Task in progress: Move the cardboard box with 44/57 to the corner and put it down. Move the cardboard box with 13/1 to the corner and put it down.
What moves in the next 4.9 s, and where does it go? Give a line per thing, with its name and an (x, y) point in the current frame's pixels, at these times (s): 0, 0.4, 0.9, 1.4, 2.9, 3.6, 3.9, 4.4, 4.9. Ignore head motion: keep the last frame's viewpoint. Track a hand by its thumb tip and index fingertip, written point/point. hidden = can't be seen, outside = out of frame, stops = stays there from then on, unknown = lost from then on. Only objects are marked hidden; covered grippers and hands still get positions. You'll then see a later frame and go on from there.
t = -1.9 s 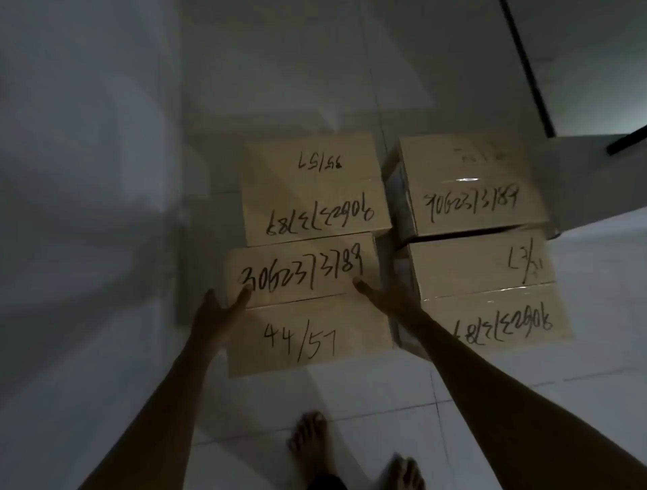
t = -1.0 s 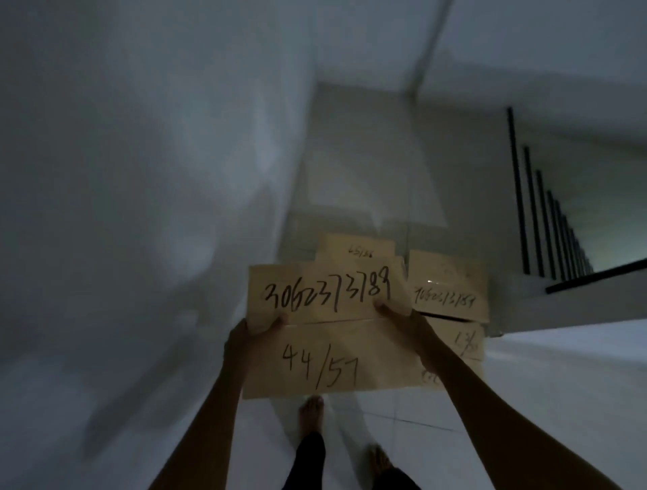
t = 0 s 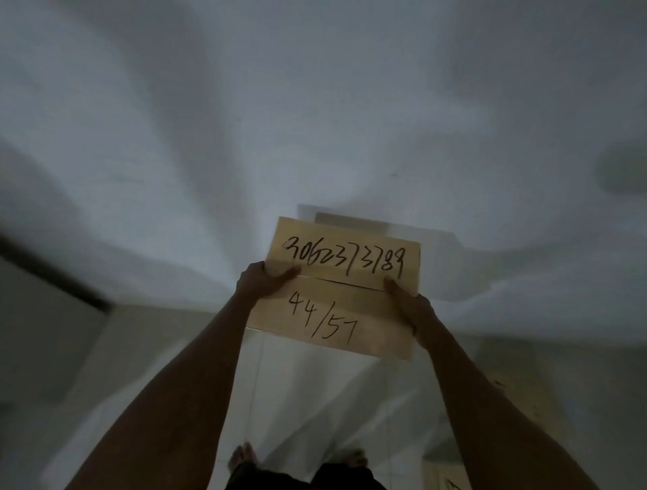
cardboard box marked 44/57: (337, 286) (211, 306) (153, 325) (135, 333) (148, 332) (126, 324) stops
left hand: (302, 267)/(279, 273) (88, 308)/(90, 320) (9, 314)/outside (11, 305)/(6, 320) (88, 331)/(79, 318) (59, 324)/(64, 299) (125, 349)/(139, 313) (291, 443)/(316, 400) (440, 469)/(456, 432)
right hand: (384, 277)/(391, 292) (188, 288)/(218, 295) (94, 290)/(135, 303) (83, 293)/(99, 300) (138, 316)/(155, 319) (106, 325)/(151, 316) (198, 412)/(245, 415) outside outside

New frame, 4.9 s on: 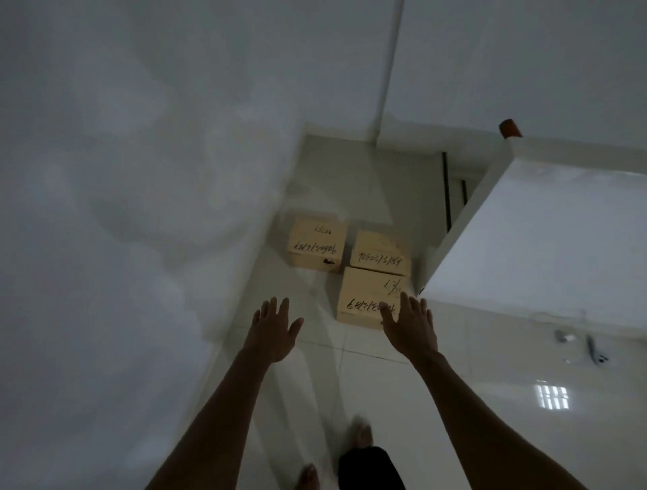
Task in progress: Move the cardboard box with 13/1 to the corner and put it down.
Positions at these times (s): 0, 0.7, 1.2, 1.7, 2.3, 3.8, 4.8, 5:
cardboard box marked 13/1: (370, 296) (370, 296) (371, 298) (363, 277) (299, 273) outside outside outside
left hand: (301, 316)/(285, 295) (345, 259)/(335, 259) (352, 277)/(341, 281) (340, 260)/(335, 268) (258, 286)/(253, 303) outside outside outside
right hand: (382, 303)/(398, 301) (393, 275)/(404, 277) (387, 288)/(399, 298) (383, 263)/(391, 271) (324, 239)/(334, 240) outside outside outside

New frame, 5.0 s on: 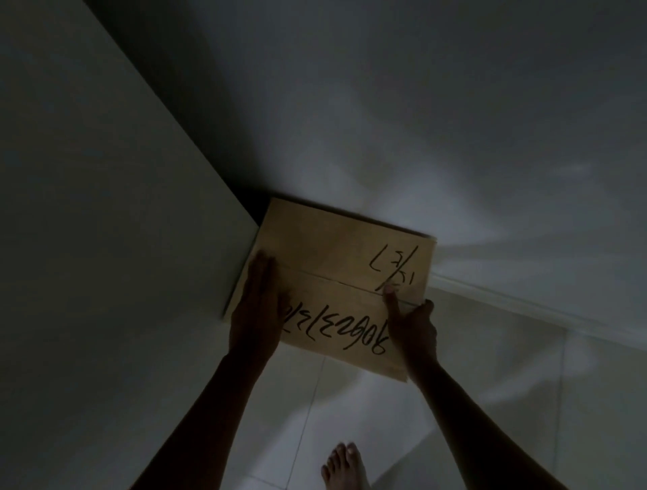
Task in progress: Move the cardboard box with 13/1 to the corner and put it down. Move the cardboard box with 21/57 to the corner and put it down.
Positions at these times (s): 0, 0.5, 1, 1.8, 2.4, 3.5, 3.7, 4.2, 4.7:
left hand: (287, 294)/(269, 260) (335, 318)/(309, 259) unknown
right hand: (389, 287)/(412, 301) (560, 354)/(589, 340) unknown

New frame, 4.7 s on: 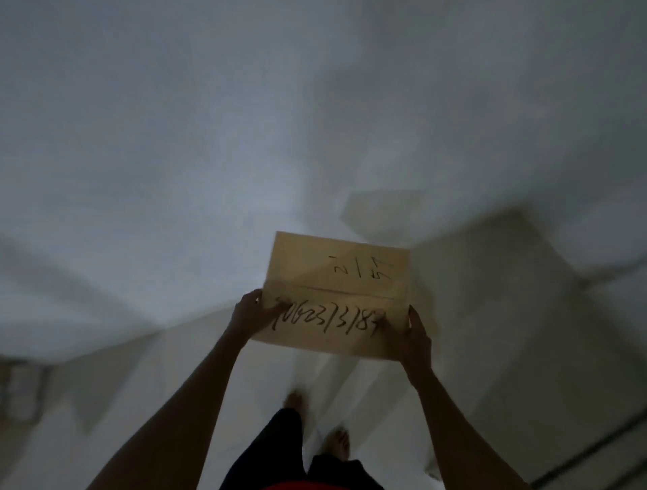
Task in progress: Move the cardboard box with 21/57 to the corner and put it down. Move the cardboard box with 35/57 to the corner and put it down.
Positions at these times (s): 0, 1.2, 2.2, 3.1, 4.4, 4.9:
cardboard box marked 21/57: (336, 294) (6, 405) (52, 387) (43, 388) stops
left hand: (292, 301)/(274, 300) outside (19, 425)/outside outside (254, 333)/(266, 305) (360, 281)/(357, 265)
right hand: (376, 312)/(397, 304) outside/(58, 381) (66, 388)/(88, 373) outside/(16, 368) (311, 403)/(340, 413) (407, 337)/(422, 350)

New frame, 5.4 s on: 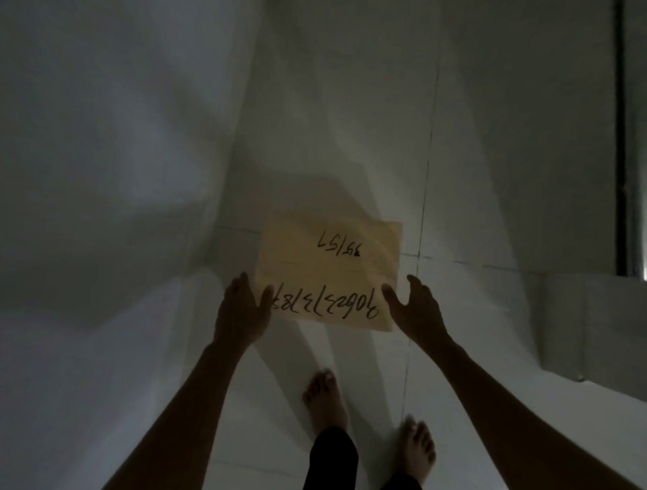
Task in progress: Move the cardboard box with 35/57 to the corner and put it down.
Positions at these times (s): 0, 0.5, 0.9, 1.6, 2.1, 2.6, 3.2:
cardboard box marked 35/57: (329, 271) (326, 268) (274, 291) hidden hidden hidden outside
left hand: (273, 282)/(244, 271) (283, 266)/(255, 272) (154, 324)/(152, 356) unknown
right hand: (384, 284)/(410, 276) (364, 267)/(377, 270) (345, 267)/(366, 270) unknown

